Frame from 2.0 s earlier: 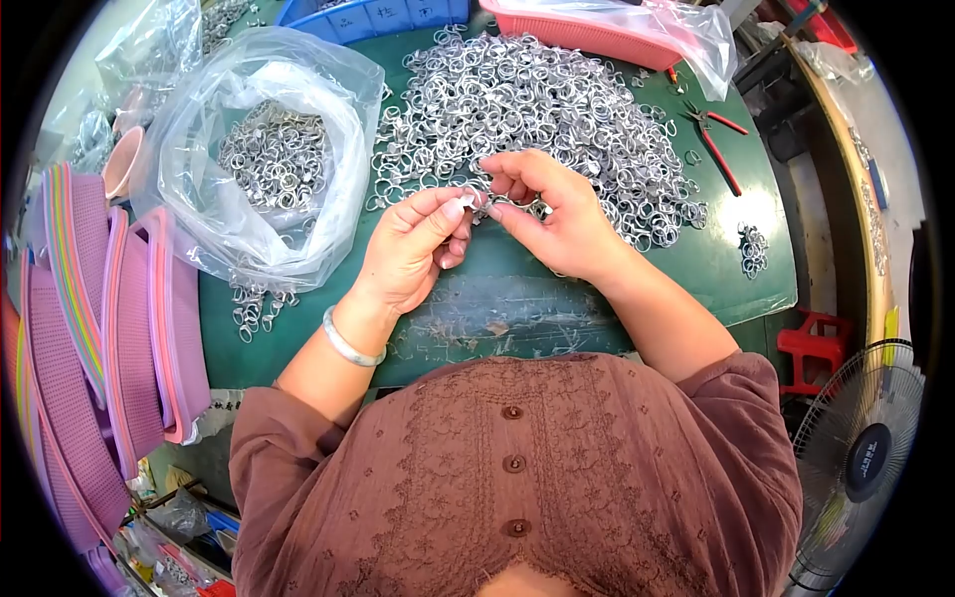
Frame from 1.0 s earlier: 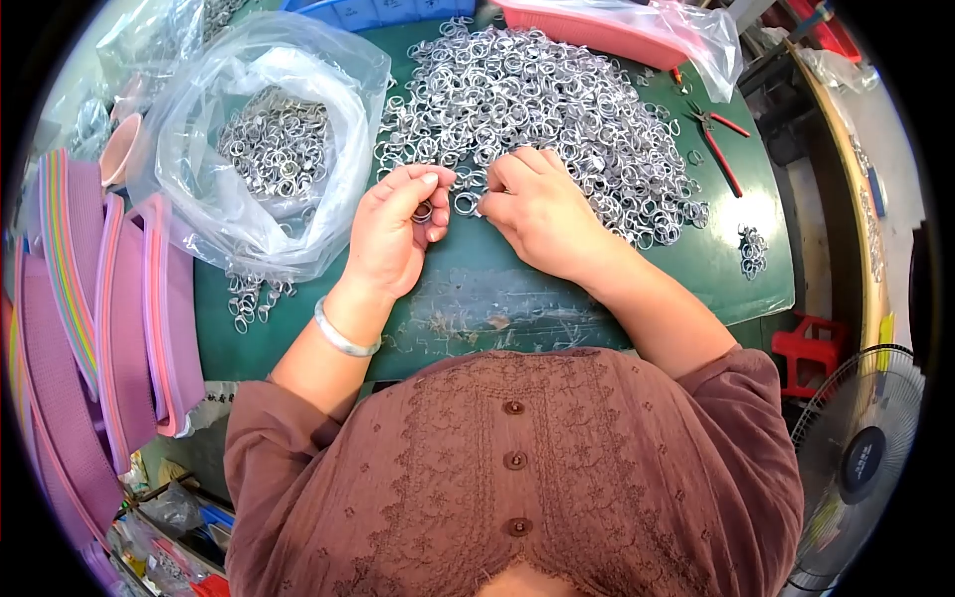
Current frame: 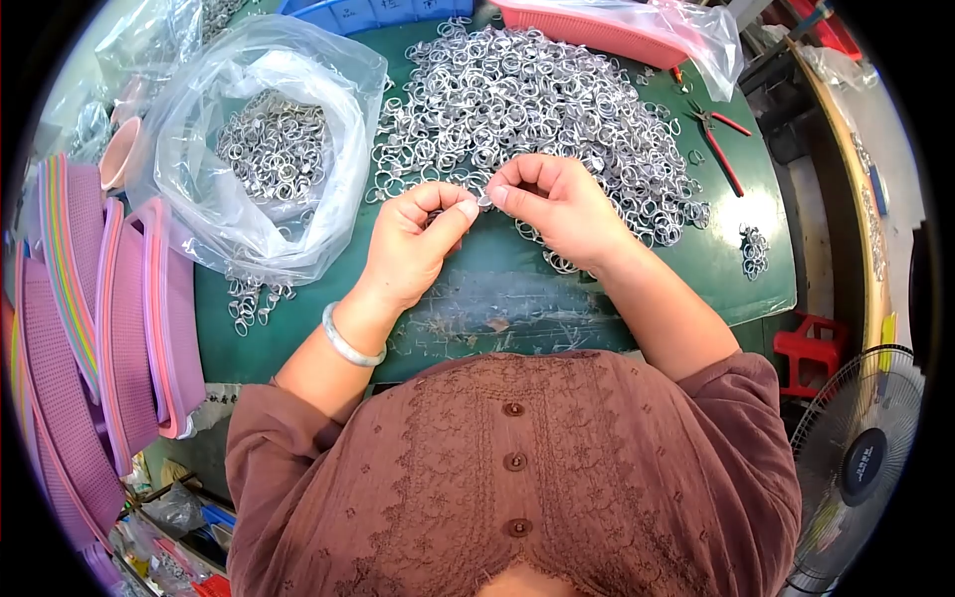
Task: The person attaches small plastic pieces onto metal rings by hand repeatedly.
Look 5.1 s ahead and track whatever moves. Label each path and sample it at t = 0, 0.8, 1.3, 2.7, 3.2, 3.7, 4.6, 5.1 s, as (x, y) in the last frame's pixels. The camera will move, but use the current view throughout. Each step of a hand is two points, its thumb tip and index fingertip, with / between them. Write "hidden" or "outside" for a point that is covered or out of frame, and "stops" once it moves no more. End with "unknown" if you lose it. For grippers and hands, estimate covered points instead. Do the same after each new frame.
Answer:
silver ring with flat top: (483, 200) (476, 194) (462, 186) hidden hidden hidden hidden hidden
silver ring with flat top: hidden hidden hidden hidden (486, 208) (476, 195) (390, 254) (271, 300)
left hand: (470, 205)/(476, 209) (459, 191)/(467, 205) (444, 184)/(472, 200) (435, 185)/(452, 189) (479, 205)/(483, 205) (470, 201)/(475, 202) (388, 260)/(392, 269) (271, 305)/(268, 320)
right hand: (496, 193)/(490, 197) (490, 211)/(483, 186) (493, 212)/(487, 173) (492, 199)/(492, 196) (488, 185)/(487, 193) (488, 201)/(478, 199) (495, 222)/(492, 216) (489, 237)/(491, 235)

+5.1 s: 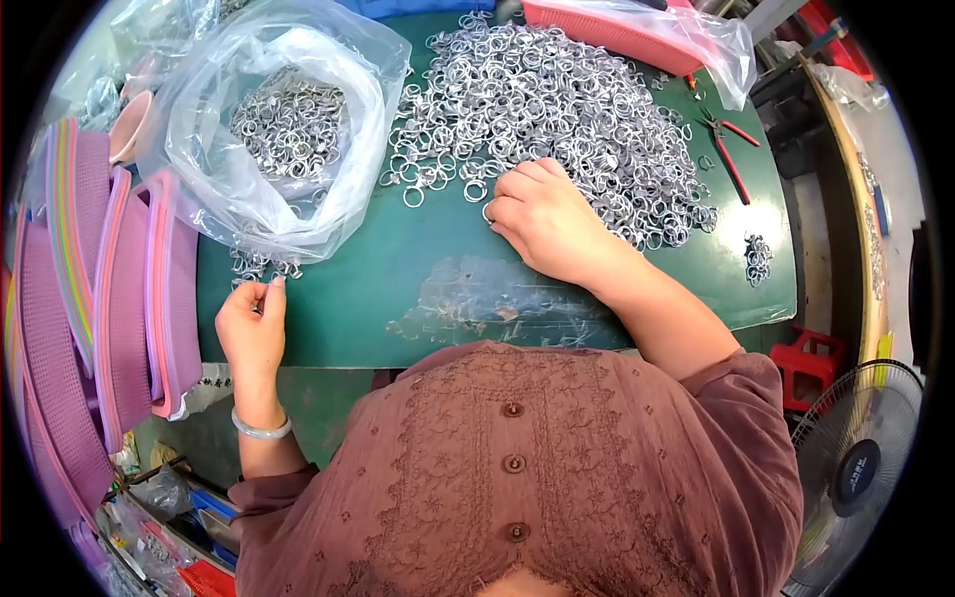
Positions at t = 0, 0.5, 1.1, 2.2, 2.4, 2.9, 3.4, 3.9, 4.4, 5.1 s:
silver ring with flat top: hidden (508, 188) (509, 177) (506, 183) (495, 169) (482, 167) (468, 156) (468, 240) (467, 242) (463, 216)
left hand: (277, 283)/(273, 298) (486, 195)/(491, 199) (498, 178)/(505, 184) (494, 176)/(503, 180) (476, 165)/(498, 174) (469, 162)/(497, 173) (456, 153)/(483, 161) (456, 236)/(438, 234) (445, 245)/(457, 227) (461, 205)/(466, 211)
right hand: (503, 226)/(505, 223) (515, 188)/(504, 186) (519, 183)/(511, 172) (524, 194)/(522, 178) (530, 185)/(527, 163) (533, 178)/(532, 165) (527, 182)/(524, 175) (531, 176)/(522, 166) (531, 176)/(523, 169) (508, 219)/(501, 199)

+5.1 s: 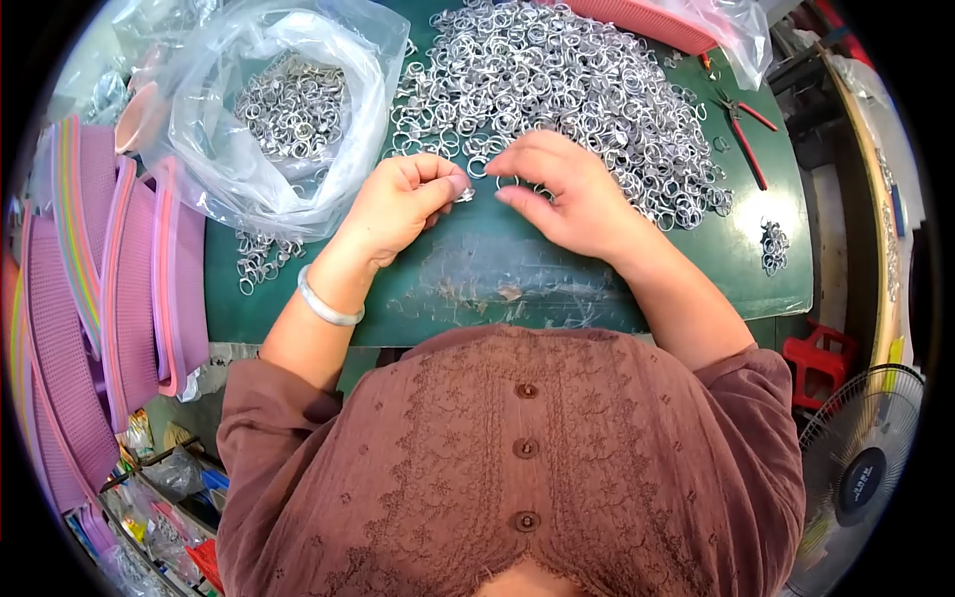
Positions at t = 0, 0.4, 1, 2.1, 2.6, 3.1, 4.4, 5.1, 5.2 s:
silver ring with flat top: (464, 193) (501, 163) (513, 142) (474, 150) (483, 147) (495, 159) (700, 267) stops
small bunch of silver rings: hidden (459, 184) hidden (454, 171) (455, 168) (466, 178) (428, 186) (435, 190) (435, 191)
left hand: (461, 181)/(467, 188) (483, 148)/(497, 154) (495, 144)/(501, 136) (462, 135)/(483, 128) (450, 132)/(482, 126) (467, 145)/(495, 137) (435, 154)/(453, 146) (445, 155)/(463, 152) (445, 153)/(463, 152)
right hand: (508, 195)/(501, 174) (523, 164)/(518, 154) (537, 142)/(523, 138) (523, 162)/(515, 143) (530, 150)/(523, 135) (522, 161)/(518, 152) (735, 272)/(732, 261) (709, 283)/(722, 272) (705, 279)/(719, 272)

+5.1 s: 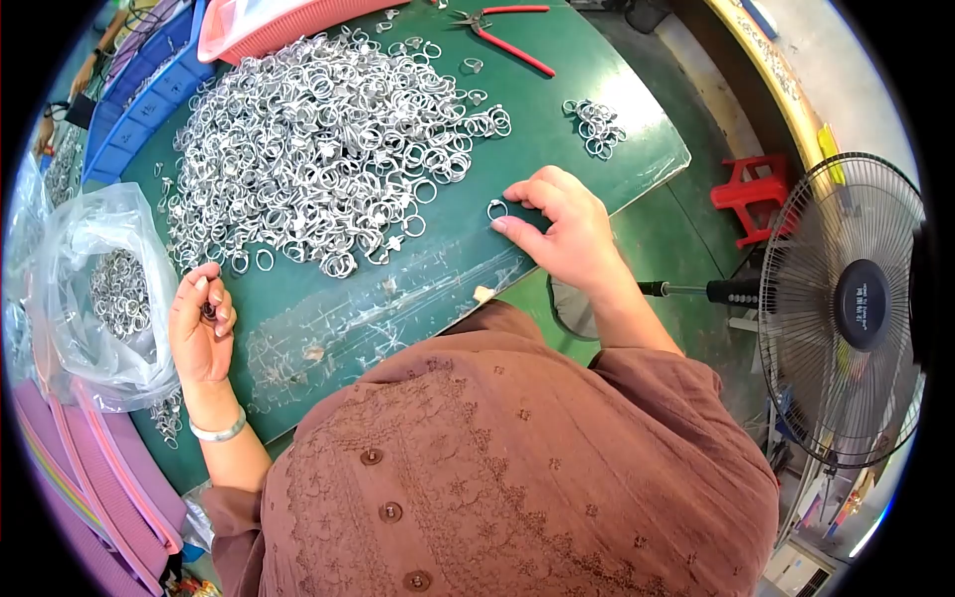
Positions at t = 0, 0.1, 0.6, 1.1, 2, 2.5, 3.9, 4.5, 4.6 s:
silver ring with flat top: (497, 210) (498, 208) (548, 172) (576, 160) hidden hidden hidden hidden hidden
silver ring with flat top: hidden hidden hidden hidden hidden (367, 259) (231, 264) (232, 259) (231, 256)
small bunch of silver rings: (209, 312) (209, 313) (211, 313) (213, 310) (215, 307) (242, 294) (229, 305) (218, 294) (217, 293)
left hand: (199, 280)/(212, 266) (198, 280)/(212, 267) (201, 279)/(214, 266) (202, 277)/(213, 264) (210, 275)/(224, 260) (241, 266)/(256, 250) (223, 265)/(232, 271) (234, 263)/(237, 262) (234, 263)/(237, 262)
right hand: (508, 222)/(518, 201) (503, 221)/(515, 203) (549, 173)/(561, 178) (612, 161)/(610, 151) (502, 156)/(506, 147) (384, 275)/(386, 266) (236, 273)/(221, 256) (245, 267)/(231, 250) (246, 267)/(227, 247)

